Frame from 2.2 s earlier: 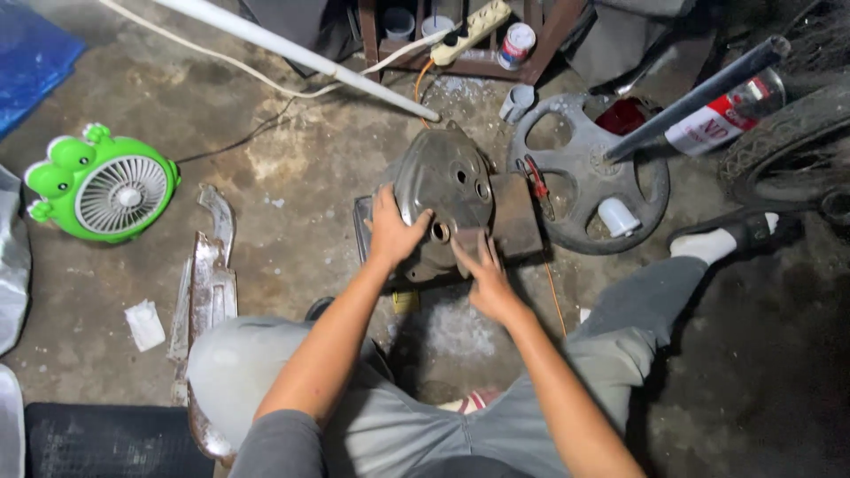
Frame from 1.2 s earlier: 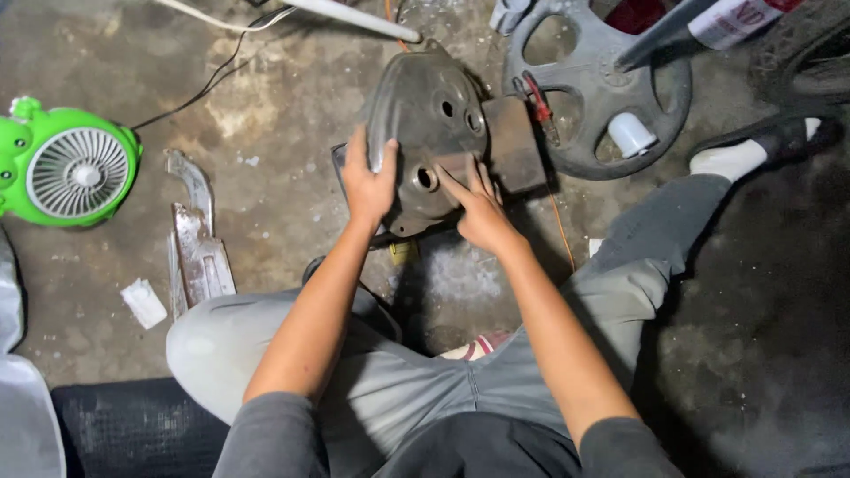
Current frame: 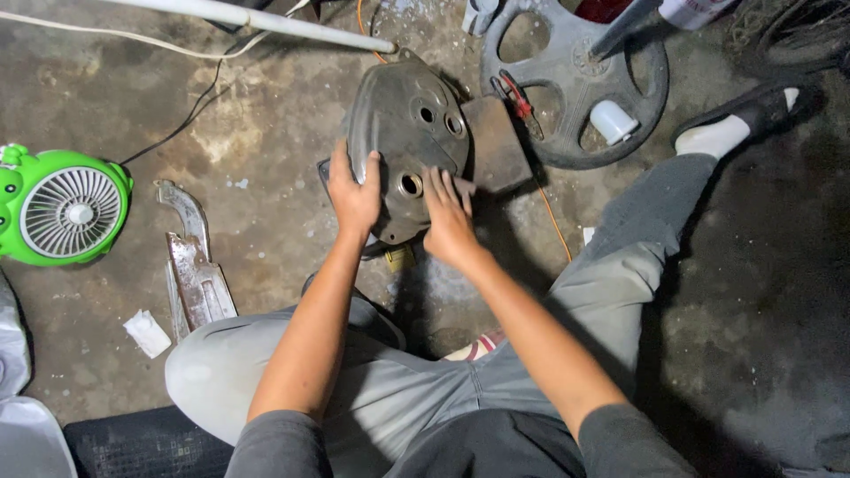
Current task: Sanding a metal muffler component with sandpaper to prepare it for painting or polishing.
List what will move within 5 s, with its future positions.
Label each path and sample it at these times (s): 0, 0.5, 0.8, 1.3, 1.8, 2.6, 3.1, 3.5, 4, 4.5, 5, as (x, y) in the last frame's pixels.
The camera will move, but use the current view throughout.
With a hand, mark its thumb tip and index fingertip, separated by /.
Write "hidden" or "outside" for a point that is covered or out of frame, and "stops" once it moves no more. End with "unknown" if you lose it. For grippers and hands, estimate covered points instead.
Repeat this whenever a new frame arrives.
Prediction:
brown piece of sandpaper: (452, 187) (443, 172) (445, 180) (441, 174) (443, 182) (445, 168) (442, 167) (426, 157) (439, 178) (418, 165) (416, 163)
left hand: (377, 155)/(347, 139) (377, 161)/(348, 144) (378, 164)/(349, 149) (380, 167)/(347, 153) (379, 168)/(348, 151) (378, 160)/(347, 145) (378, 163)/(346, 146) (355, 160)/(346, 146) stops
right hand: (437, 228)/(427, 169) (451, 218)/(419, 168) (465, 223)/(422, 181) (461, 216)/(416, 176) (451, 229)/(419, 183) (452, 210)/(421, 168) (457, 226)/(421, 176) (454, 195)/(408, 163) (452, 211)/(422, 179) (416, 178)/(397, 176) (418, 177)/(401, 171)

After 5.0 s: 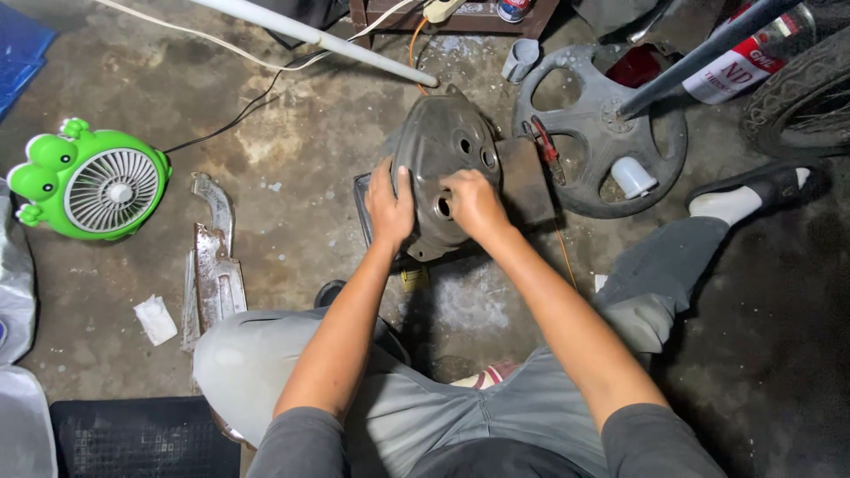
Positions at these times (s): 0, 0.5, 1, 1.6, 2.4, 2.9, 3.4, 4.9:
left hand: (404, 170)/(394, 157) (403, 170)/(394, 156) (402, 169)/(394, 158) (396, 168)/(390, 156) (386, 164)/(394, 153) stops
right hand: (455, 195)/(441, 187) (449, 190)/(431, 192) (442, 197)/(426, 187) (449, 202)/(436, 183) (439, 207)/(419, 201) (442, 200)/(429, 202) (441, 195)/(429, 194) (432, 197)/(417, 170)

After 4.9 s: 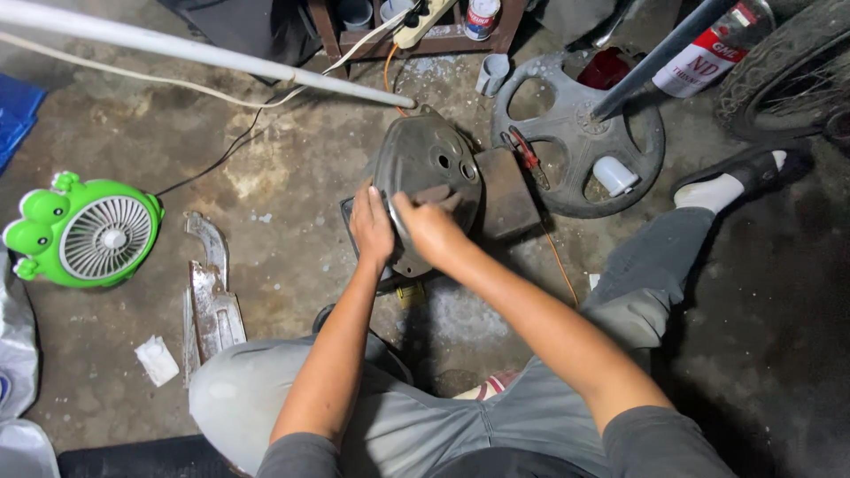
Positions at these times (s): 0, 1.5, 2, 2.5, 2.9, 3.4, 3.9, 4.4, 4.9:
brown piece of sandpaper: (433, 198) (430, 201) (429, 203) (427, 204) (420, 205) (417, 207) (430, 206) (421, 202) (424, 211)
left hand: (373, 190)/(375, 179) (411, 217)/(374, 185) (414, 217)/(375, 183) (415, 220)/(373, 189) (412, 219)/(373, 188) (386, 201)/(371, 188) (373, 201)/(372, 189) (406, 208)/(372, 191) (408, 215)/(371, 192)
right hand: (417, 219)/(400, 193) (483, 88)/(487, 68) unknown

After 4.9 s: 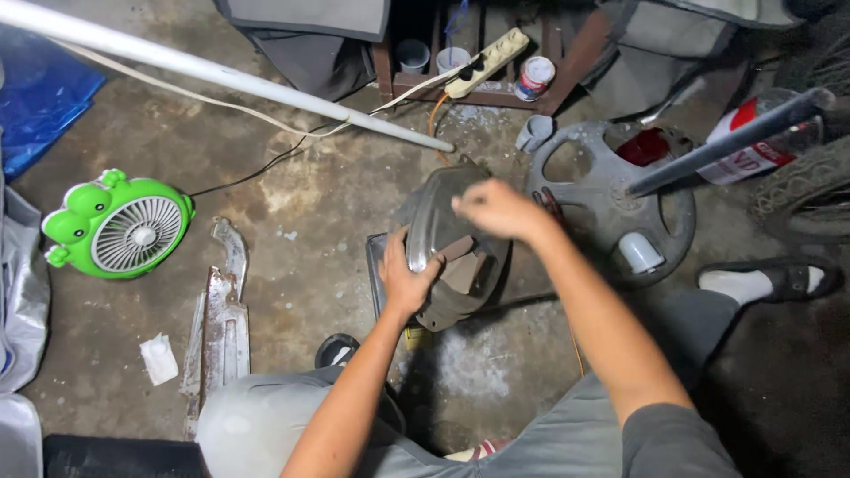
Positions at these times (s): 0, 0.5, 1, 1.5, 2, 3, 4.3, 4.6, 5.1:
left hand: (443, 258)/(410, 228) (411, 238)/(410, 222) (396, 236)/(405, 219) (403, 236)/(405, 220) (397, 236)/(406, 218) stops
right hand: (459, 207)/(463, 221) (442, 277)/(448, 262) (453, 279)/(445, 264) (450, 276)/(442, 270) (444, 277)/(444, 266) (447, 262)/(451, 263) (449, 269)/(448, 247) stops

